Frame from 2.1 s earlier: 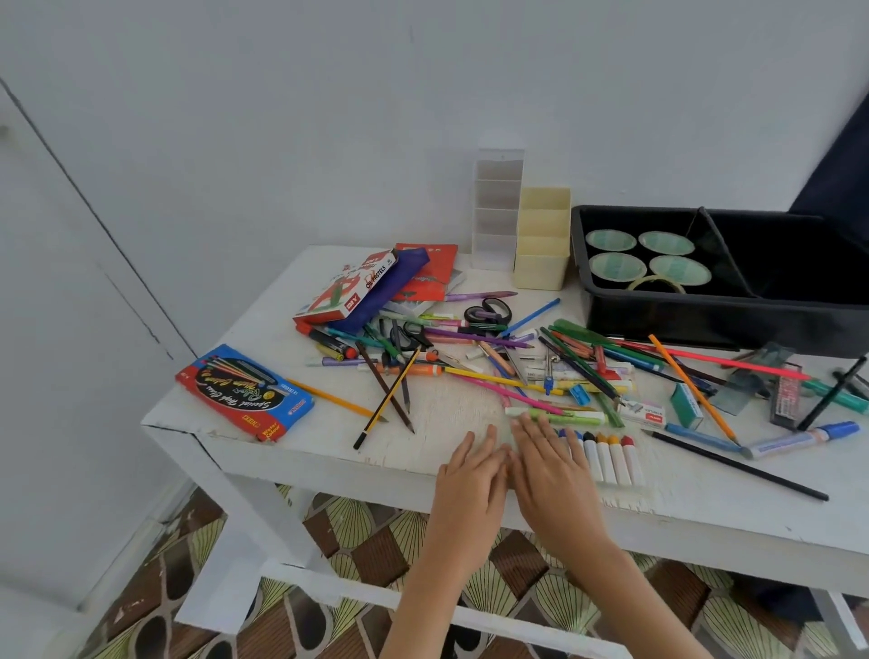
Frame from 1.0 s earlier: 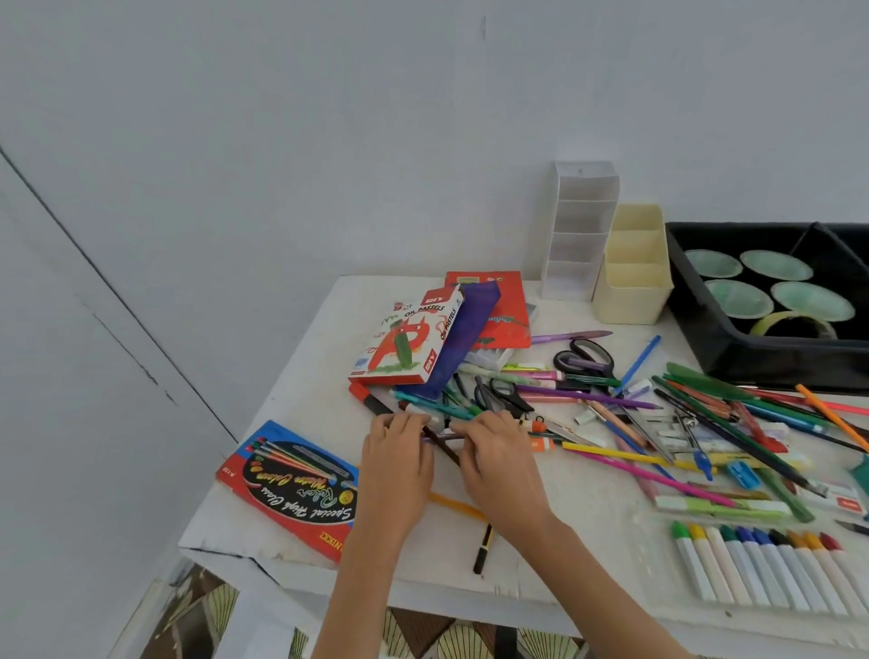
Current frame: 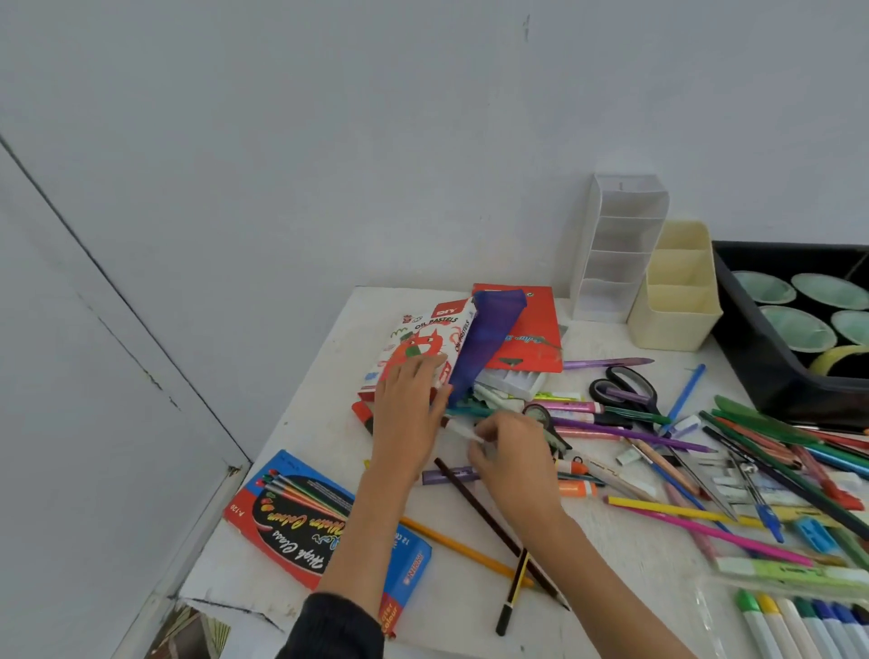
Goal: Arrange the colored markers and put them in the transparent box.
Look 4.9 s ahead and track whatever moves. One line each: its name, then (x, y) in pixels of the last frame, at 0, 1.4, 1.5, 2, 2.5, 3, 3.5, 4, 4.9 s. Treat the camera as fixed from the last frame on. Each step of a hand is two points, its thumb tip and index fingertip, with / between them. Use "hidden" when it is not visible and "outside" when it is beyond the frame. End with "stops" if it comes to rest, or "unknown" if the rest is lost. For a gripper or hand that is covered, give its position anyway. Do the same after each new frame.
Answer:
brown-tipped white oil pastel: (464, 431) (693, 483) (733, 505) outside (765, 644) outside (769, 636) hidden hidden
red and white oil pastel box: (421, 347) (394, 337) stops
left hand: (447, 382)/(440, 354) (532, 472)/(535, 444) (569, 490)/(575, 461) (742, 634)/(722, 601) (723, 644)/(733, 612) (725, 641)/(723, 610) (732, 642)/(724, 598) (725, 639)/(722, 601) (818, 577)/(823, 550)
right hand: (474, 435)/(477, 427) (700, 494)/(706, 473) (746, 516)/(752, 495) outside/(857, 658) outside outside (745, 654)/(736, 622) (734, 620)/(714, 605) outside

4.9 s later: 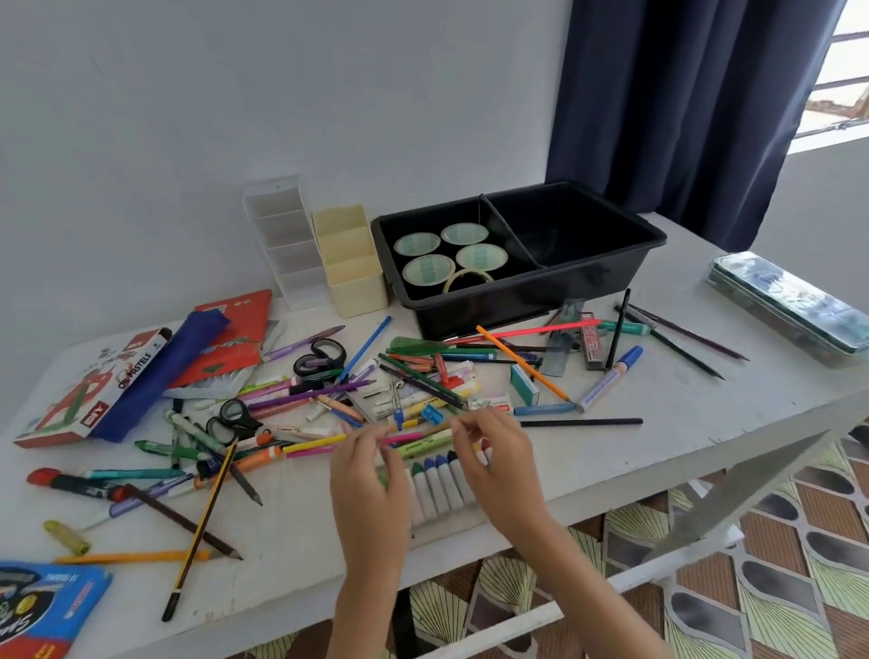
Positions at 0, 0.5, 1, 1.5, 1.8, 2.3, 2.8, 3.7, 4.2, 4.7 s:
clear tray of oil pastels: (437, 486) (437, 486) (437, 486) (437, 486) (437, 486) (436, 491) (486, 492) (625, 432) (627, 419) (634, 408)
left hand: (386, 443)/(392, 423) (474, 383)/(455, 360) (439, 400)/(428, 368) (432, 402)/(405, 375) (398, 430)/(390, 406) (355, 502)/(349, 484) (399, 494)/(394, 476) (589, 420)/(572, 399) (624, 409)/(608, 393) (570, 376)/(579, 370)
right hand: (454, 423)/(447, 430) (513, 347)/(511, 335) (483, 378)/(470, 373) (499, 379)/(485, 367) (470, 418)/(452, 409) (493, 456)/(485, 428) (567, 468)/(554, 443) (730, 400)/(714, 379) (727, 376)/(720, 362) (623, 379)/(613, 370)

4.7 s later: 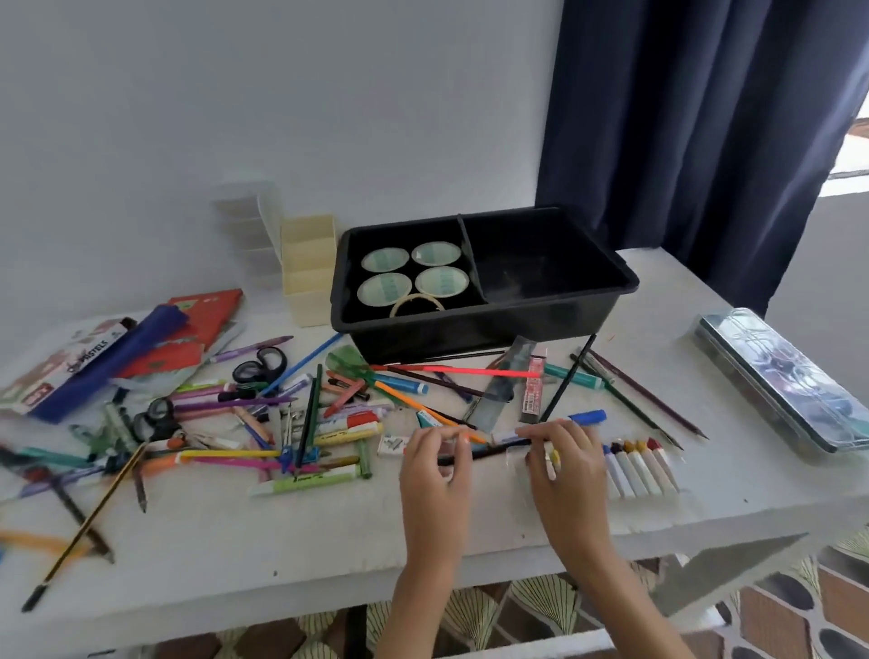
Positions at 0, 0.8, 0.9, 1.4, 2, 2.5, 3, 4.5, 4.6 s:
white slotted plastic tray: (163, 379) (163, 379) (163, 379) (163, 379) (173, 380) (191, 328) (166, 284) (193, 587) (199, 613)
flat red colored pencil box: (190, 330) (190, 330) (190, 330) (190, 330) (158, 331) (151, 345) stops
left hand: (463, 434)/(473, 428) (171, 521)/(180, 504) (132, 526)/(141, 508) outside/(2, 473) (149, 385)/(144, 377) (134, 348)/(131, 345) (48, 308)/(72, 305) (89, 580)/(100, 549) (93, 604)/(102, 573)
right hand: (536, 443)/(523, 431) (252, 519)/(219, 520) (214, 520)/(174, 521) (130, 464)/(86, 460) (176, 376)/(170, 364) (200, 347)/(210, 328) (186, 309)/(182, 307) (233, 540)/(241, 520) (238, 563)/(253, 534)

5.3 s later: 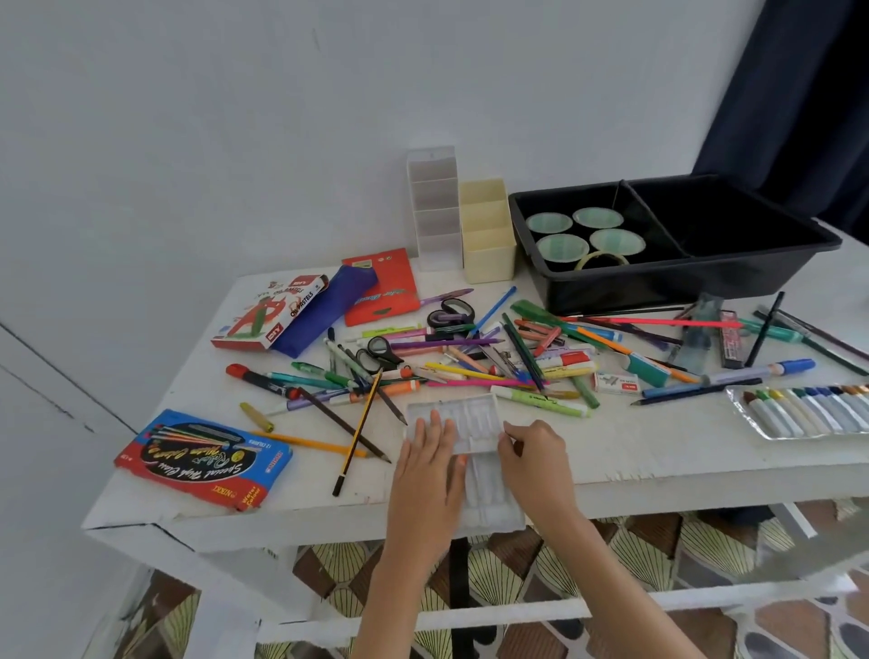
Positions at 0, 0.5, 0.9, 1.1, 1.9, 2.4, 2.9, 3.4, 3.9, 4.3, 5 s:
white slotted plastic tray: (472, 462) (467, 447) (466, 438) (462, 433) (464, 427) (465, 429) (458, 433) stops
peach crayon: hidden hidden hidden hidden (471, 336) (490, 386) (491, 395) stops
left hand: (462, 447)/(448, 406) (460, 439)/(449, 396) (458, 432)/(449, 389) (457, 427)/(448, 385) (459, 420)/(452, 399) (455, 419)/(447, 382) (429, 422)/(439, 389) (433, 423)/(440, 397) (435, 422)/(445, 401) stops
right hand: (506, 428)/(507, 415) (503, 416)/(504, 404) (502, 409)/(499, 398) (497, 395)/(489, 381) (463, 331)/(470, 341) (491, 376)/(491, 358) (492, 387)/(492, 398) (498, 395)/(489, 394) (494, 350)/(490, 350) (490, 346)/(489, 347) (472, 323)/(470, 316)

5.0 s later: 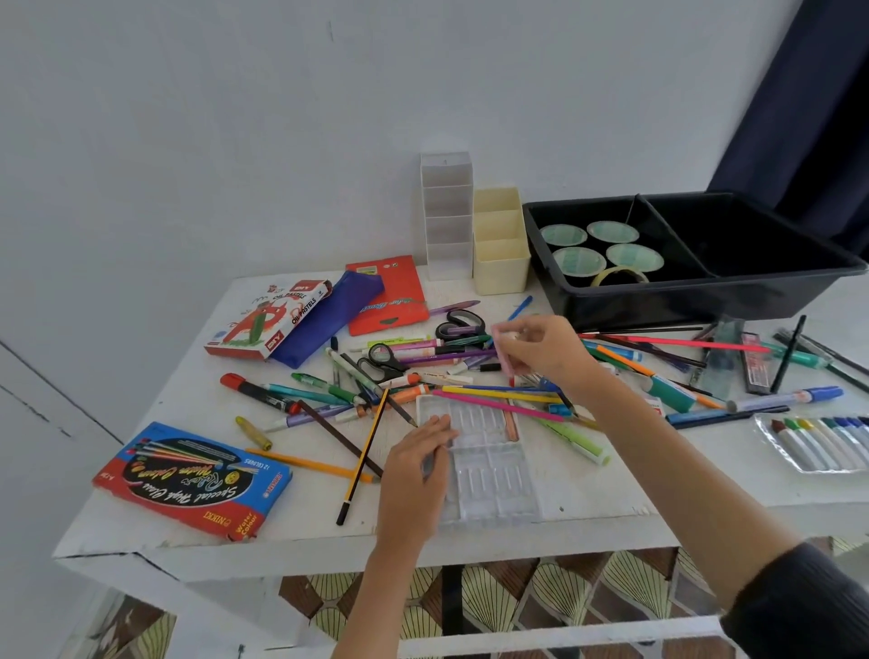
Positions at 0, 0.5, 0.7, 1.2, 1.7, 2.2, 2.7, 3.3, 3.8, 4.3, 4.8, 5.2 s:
orange-tipped white oil pastel: (429, 379) (429, 379) (429, 379) (429, 379) (429, 379) (429, 379) (429, 379) (429, 379) (426, 380) (403, 372) (600, 352) (818, 396)
pink crayon: (504, 353) (502, 407) (491, 408) (492, 419) (496, 419) stops
dark green crayon: (467, 341) (467, 341) (467, 341) (467, 341) (467, 341) (467, 342) (489, 353) (487, 418) hidden hidden hidden (490, 419)
left hand: (448, 445)/(463, 428) (448, 446)/(464, 427) (449, 445)/(464, 427) (446, 445)/(461, 427) (442, 436)/(457, 428) (439, 425)/(454, 426) (442, 426)/(452, 418) (438, 434)/(452, 418) (417, 411)/(430, 389) (365, 397)/(370, 370) (545, 378)/(553, 353) (722, 405)/(731, 388)
right hand: (493, 339)/(490, 332) (491, 404)/(491, 385) (486, 395)/(490, 396) (491, 418)/(494, 426) (495, 402)/(501, 420) (476, 343)/(486, 336) (488, 338)/(495, 327) (487, 415)/(489, 409) (443, 375)/(440, 372) (412, 373)/(413, 366) (616, 346)/(615, 338) (824, 382)/(812, 370)

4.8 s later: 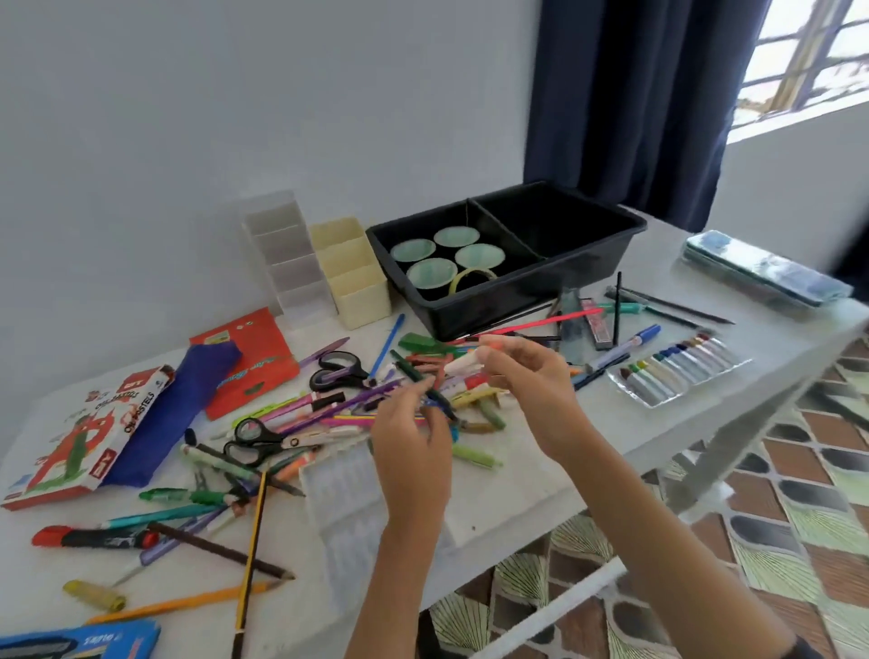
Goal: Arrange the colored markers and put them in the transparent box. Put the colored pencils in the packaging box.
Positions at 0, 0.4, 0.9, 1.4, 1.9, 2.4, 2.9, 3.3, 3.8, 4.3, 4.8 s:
clear tray of oil pastels: (676, 370) (676, 370) (676, 370) (629, 392) (619, 394) (620, 387) stops
orange-tipped white oil pastel: (466, 363) (647, 342) (674, 346) (643, 386) (637, 403) (643, 400) (653, 403) hidden hidden hidden hidden
blue and red marker box: (82, 643) (82, 643) (82, 643) (82, 643) (82, 643) (82, 643) (82, 643) (82, 643) outside (246, 509) (477, 398)
left hand: (425, 403)/(426, 375) (581, 375)/(584, 356) (645, 381)/(619, 374) (618, 399)/(601, 389) (613, 405)/(602, 394) (606, 397)/(609, 393) (443, 472)/(458, 448) outside/(120, 658) outside (120, 594)/(11, 642) (494, 425)/(438, 418)
right hand: (479, 353)/(476, 345) (646, 329)/(636, 322) (657, 350)/(653, 339) (617, 381)/(609, 365) (607, 387)/(600, 377) (611, 378)/(605, 378) (475, 464)/(470, 471) (209, 610)/(199, 620) outside/(84, 639) (340, 523)/(314, 418) (603, 349)/(597, 357)

